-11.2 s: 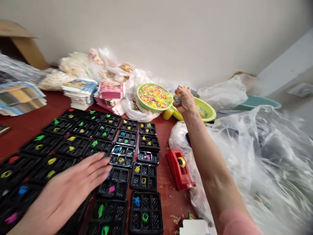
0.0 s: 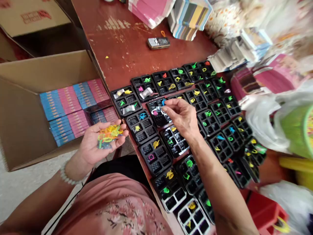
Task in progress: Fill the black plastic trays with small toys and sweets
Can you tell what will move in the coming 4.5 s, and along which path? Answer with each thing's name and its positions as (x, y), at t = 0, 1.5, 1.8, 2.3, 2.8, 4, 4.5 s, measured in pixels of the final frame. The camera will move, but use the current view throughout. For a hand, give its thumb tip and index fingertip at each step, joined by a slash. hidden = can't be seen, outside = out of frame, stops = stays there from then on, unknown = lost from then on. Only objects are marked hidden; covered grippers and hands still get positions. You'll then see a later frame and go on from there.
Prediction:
handful of colorful translucent toy rackets: (110, 135) (146, 137) (155, 134) (151, 128) (152, 131) (149, 122) (127, 140)
lime green translucent toy racket: hidden (155, 131) (166, 127) (182, 120) hidden (168, 119) (168, 119)
green translucent toy racket: hidden hidden hidden hidden (163, 126) (201, 109) (186, 113)
left hand: (112, 126)/(118, 121) (150, 127)/(158, 124) (159, 125)/(167, 123) (154, 118)/(162, 114) (155, 121)/(163, 118) (155, 116)/(161, 109) (133, 133)/(138, 126)
right hand: (161, 107)/(164, 104) (155, 146)/(148, 142) (164, 146)/(155, 141) (184, 118)/(184, 116) (172, 124)/(169, 118) (202, 110)/(200, 109) (161, 133)/(158, 132)

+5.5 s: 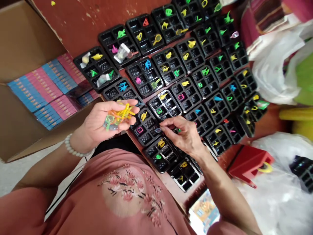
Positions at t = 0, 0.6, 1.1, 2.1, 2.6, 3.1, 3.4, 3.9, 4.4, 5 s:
handful of colorful translucent toy rackets: (118, 117) (147, 140) (153, 137) (155, 124) (159, 128) (162, 122) (166, 118) (168, 115) (169, 116) (150, 105)
yellow translucent toy racket: hidden hidden hidden hidden (176, 118) (200, 102) stops
left hand: (123, 110)/(133, 100) (158, 133)/(165, 131) (169, 132)/(173, 131) (168, 117)/(169, 113) (174, 125)/(174, 123) (170, 115)/(178, 111) (174, 114)/(184, 109) (179, 109)/(190, 105) (176, 108)/(187, 103) (158, 96)/(167, 89)
right hand: (162, 127)/(160, 125) (161, 134)/(156, 125) (173, 134)/(164, 124) (189, 123)/(182, 120) (179, 122)/(176, 111) (205, 96)/(204, 97) (186, 113)/(184, 101) (189, 117)/(183, 110) (212, 66)/(206, 66) (228, 48)/(223, 47)

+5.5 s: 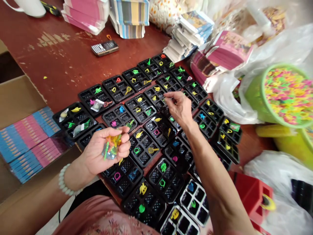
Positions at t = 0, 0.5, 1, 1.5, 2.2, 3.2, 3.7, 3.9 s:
handful of colorful translucent toy rackets: (112, 146) (127, 129) (130, 118) (142, 113) (150, 119) (156, 132) (158, 134) (159, 134)
left hand: (122, 134)/(127, 129) (133, 116)/(137, 110) (136, 110)/(139, 104) (151, 103)/(156, 100) (157, 110)/(163, 105) (161, 122)/(171, 119) (165, 125)/(176, 127) (165, 125)/(175, 124)
right hand: (162, 100)/(160, 98) (138, 129)/(139, 122) (171, 100)/(173, 97) (175, 86)/(174, 84) (178, 107)/(175, 109) (164, 123)/(157, 117) (176, 127)/(176, 127) (185, 118)/(184, 121)

